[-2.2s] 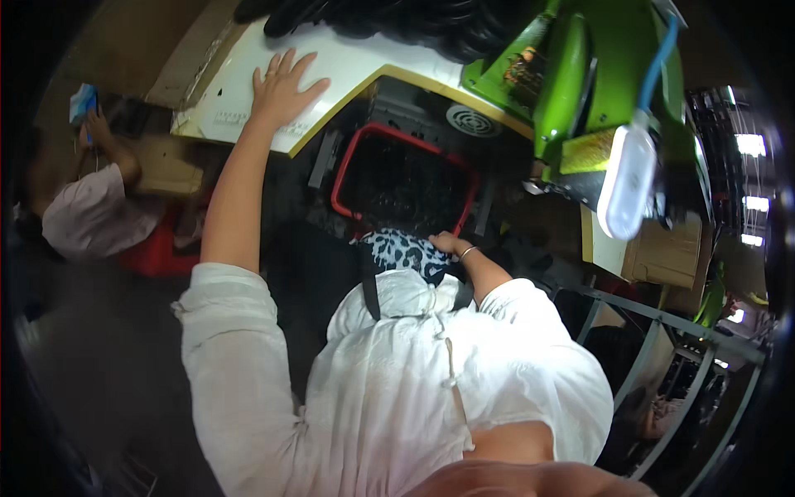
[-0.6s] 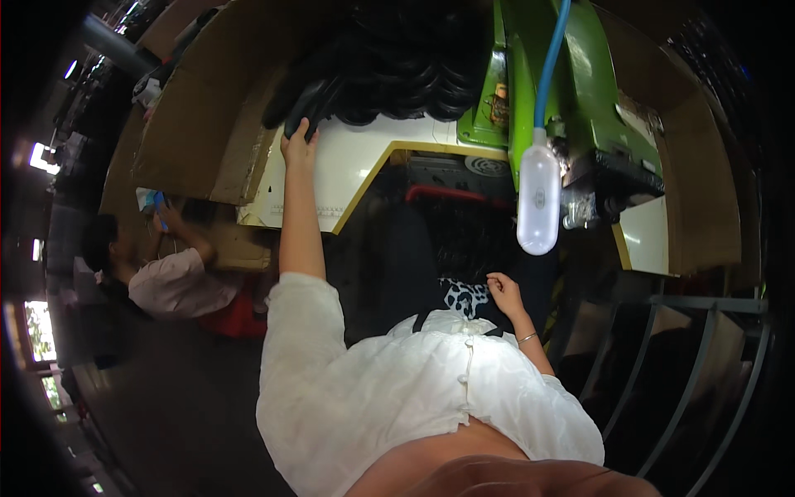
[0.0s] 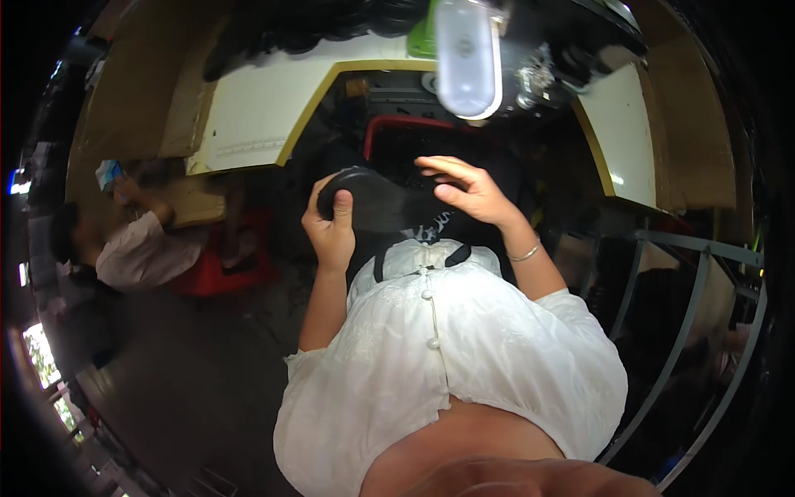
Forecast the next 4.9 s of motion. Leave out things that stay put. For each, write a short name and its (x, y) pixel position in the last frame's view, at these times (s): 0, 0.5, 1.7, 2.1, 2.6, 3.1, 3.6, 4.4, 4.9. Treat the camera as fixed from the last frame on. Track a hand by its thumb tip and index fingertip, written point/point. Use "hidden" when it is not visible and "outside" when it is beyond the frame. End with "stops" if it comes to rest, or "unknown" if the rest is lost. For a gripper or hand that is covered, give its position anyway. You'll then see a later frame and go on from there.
black shoe sole: (379, 201) (492, 169) (414, 142) (484, 171) (519, 172) (432, 143) (436, 183) (497, 129) (415, 144)
left hand: (348, 190)/(345, 176) (473, 173)/(462, 155) (346, 170)/(343, 161) (457, 197)/(458, 184) (459, 157)/(461, 151) (371, 188)/(381, 182) (403, 217)/(406, 219) (448, 143)/(429, 140) (402, 166)/(387, 170)
right hand: (439, 188)/(427, 161) (490, 195)/(478, 185) (538, 153)/(515, 127) (487, 141)/(480, 140) (551, 225)/(545, 204) (560, 135)/(547, 113) (490, 145)/(481, 132) (528, 154)/(511, 128) (452, 130)/(444, 112)

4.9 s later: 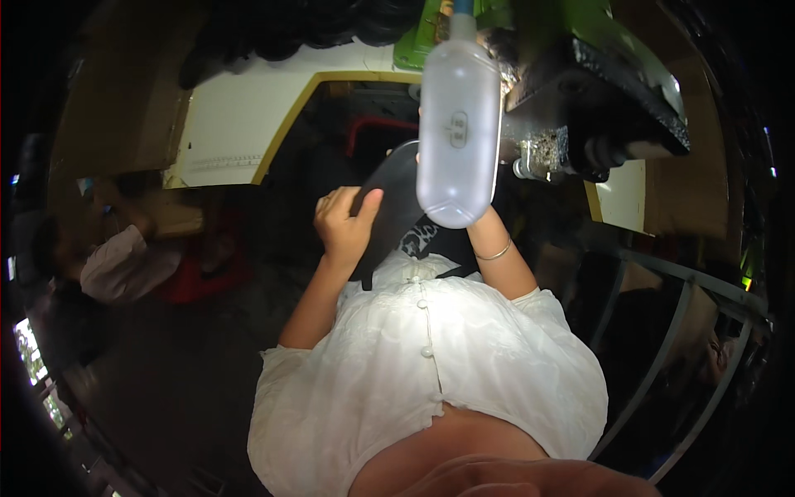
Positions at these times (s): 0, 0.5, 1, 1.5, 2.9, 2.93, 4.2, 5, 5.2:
black shoe sole: (393, 201) (623, 185) (639, 180) (635, 180) (633, 188) stops
black shoe sole: hidden hidden hidden (164, 130) (475, 216) (478, 217) (480, 207) (464, 211) (403, 204)
black shoe sole: hidden hidden hidden (206, 112) (227, 106) stops
left hand: (382, 195)/(366, 197) (294, 44)/(252, 24) (251, 58)/(240, 18) (213, 162)/(197, 151) (457, 174)/(457, 188) (450, 176)/(451, 192) (477, 185)/(474, 181) (375, 213)/(384, 194) (329, 213)/(338, 197)
right hand: (437, 160)/(430, 138) (645, 220)/(643, 205) (637, 224)/(648, 236) (617, 183)/(627, 178) (509, 264)/(506, 241) (524, 261)/(521, 237) (490, 182)/(489, 149) (581, 171)/(570, 150) (532, 176)/(515, 157)

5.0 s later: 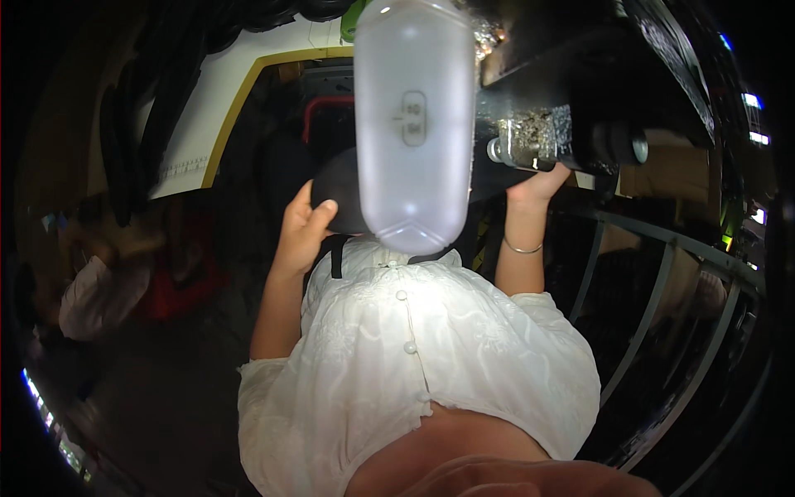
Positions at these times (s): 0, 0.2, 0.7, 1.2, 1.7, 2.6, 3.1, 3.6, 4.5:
black shoe sole: (429, 193) (360, 190) (421, 224) (435, 212) (440, 174) (379, 181) (648, 131) (623, 158) (623, 158)
black shoe sole: (114, 159) (114, 159) (114, 159) (114, 159) (114, 159) (114, 159) (114, 159) (109, 147) (410, 171)
left hand: (333, 203)/(340, 180) (286, 207)/(294, 189) (395, 226)/(394, 210) (398, 193)/(407, 169) (339, 172)/(342, 154) (330, 217)/(327, 194) (372, 198)/(370, 172) (128, 180)/(111, 195) (362, 171)/(327, 136)
right hand: (556, 139)/(542, 117) (502, 147)/(481, 127) (429, 156)/(419, 140) (436, 179)/(430, 167) (509, 182)/(506, 166) (418, 148)/(438, 126) (598, 150)/(629, 145) (516, 147)/(518, 144) (406, 200)/(397, 184)

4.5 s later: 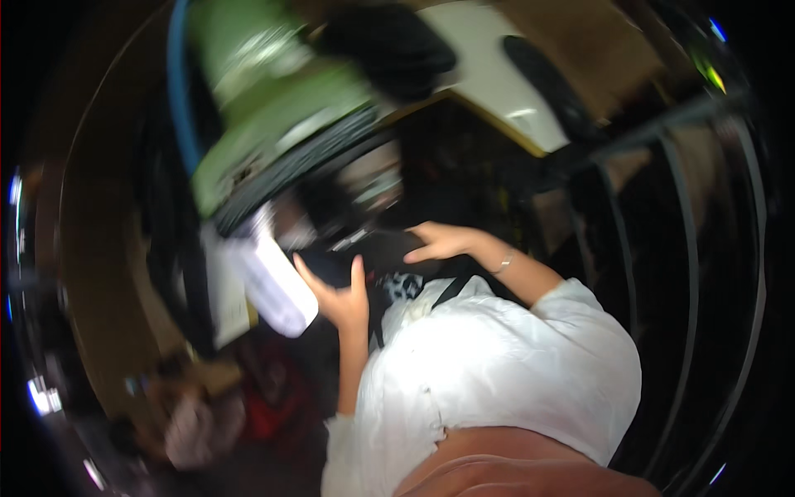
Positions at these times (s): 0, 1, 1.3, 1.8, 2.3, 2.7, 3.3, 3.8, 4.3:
black shoe sole: (366, 255) (435, 230) (381, 252) (367, 288) (442, 244) (418, 228) (331, 296) (392, 239) (326, 298)
left hand: (356, 263)/(312, 254) (378, 246)/(387, 241) (332, 282)/(328, 268) (394, 298)/(386, 290) (390, 242)/(396, 239) (363, 271)/(357, 253) (303, 306)/(298, 296) (389, 251)/(370, 245) (346, 257)/(325, 266)
right hand: (408, 264)/(397, 254) (517, 188)/(501, 169) (504, 156)/(475, 141) (400, 218)/(389, 208) (491, 248)/(470, 230) (496, 110)/(481, 98) (420, 206)/(393, 194) (464, 155)/(439, 145) (435, 196)/(403, 197)

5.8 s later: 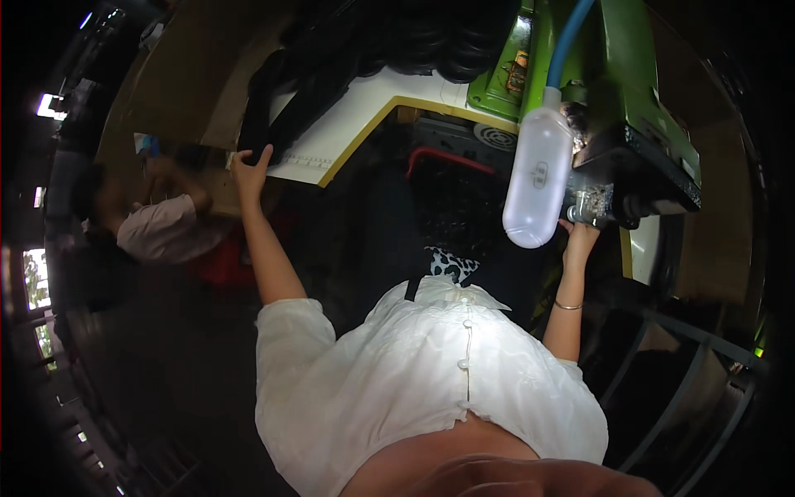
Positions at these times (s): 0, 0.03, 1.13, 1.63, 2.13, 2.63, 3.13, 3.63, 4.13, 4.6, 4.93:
black shoe sole: (257, 114) (255, 116) (534, 246) (550, 238) (464, 214) (546, 246) (545, 245) (471, 214) (471, 247) (605, 229) (676, 237)
black shoe sole: (304, 109) (304, 109) (304, 109) (304, 109) (304, 109) (304, 109) (304, 109) (304, 109) (304, 109) (304, 109) (318, 97)
left hand: (264, 148)/(243, 153) (267, 149)/(248, 155) (540, 224)/(535, 227) (487, 218)/(493, 216) (396, 197)/(403, 191) (537, 225)/(531, 226) (489, 228)/(494, 213) (392, 216)/(398, 203) (435, 262)/(438, 251) (485, 226)/(488, 209) (328, 127)/(286, 103)
right hand: (581, 203)/(584, 195) (578, 207)/(579, 199) (482, 283)/(483, 260) (647, 227)/(643, 213) (563, 232)/(551, 204) (539, 232)/(542, 204) (608, 265)/(611, 248) (586, 225)/(572, 202) (520, 215)/(516, 199) (630, 226)/(635, 220) (679, 295)/(677, 290)

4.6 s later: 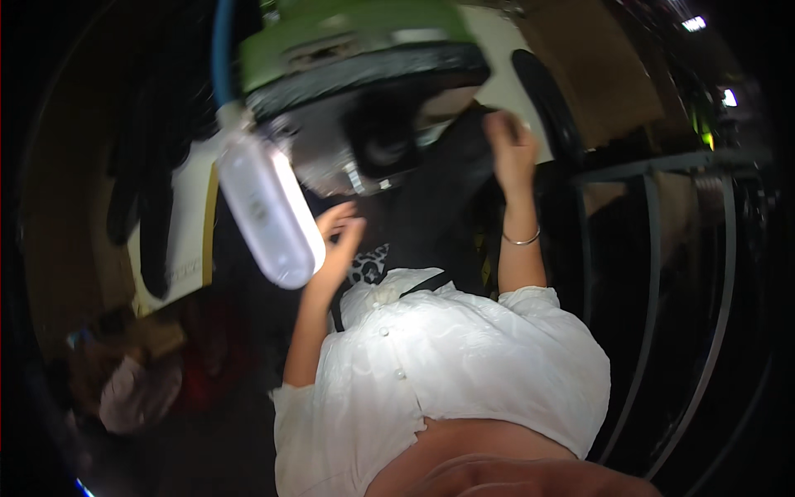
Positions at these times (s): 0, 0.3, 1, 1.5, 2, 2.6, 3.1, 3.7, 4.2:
black shoe sole: (441, 168) (553, 104) (548, 132) stops
black shoe sole: (157, 230) (157, 211) (348, 236) (402, 202) (370, 229) (407, 228) (394, 219) (344, 247) (387, 236)
left hand: (355, 223)/(348, 206) (180, 231)/(137, 236) (322, 263)/(281, 237) (359, 210)/(333, 210) (301, 277)/(292, 270) (367, 200)/(373, 208) (320, 255)/(323, 240) (306, 269)/(307, 259) (368, 235)/(358, 216)
right hand: (493, 129)/(495, 119) (593, 150)/(588, 147) (432, 171)/(427, 156) (507, 135)/(481, 117) (382, 204)/(364, 207) (440, 260)/(421, 240) (481, 134)/(467, 123) (380, 200)/(360, 181) (373, 224)/(366, 204)

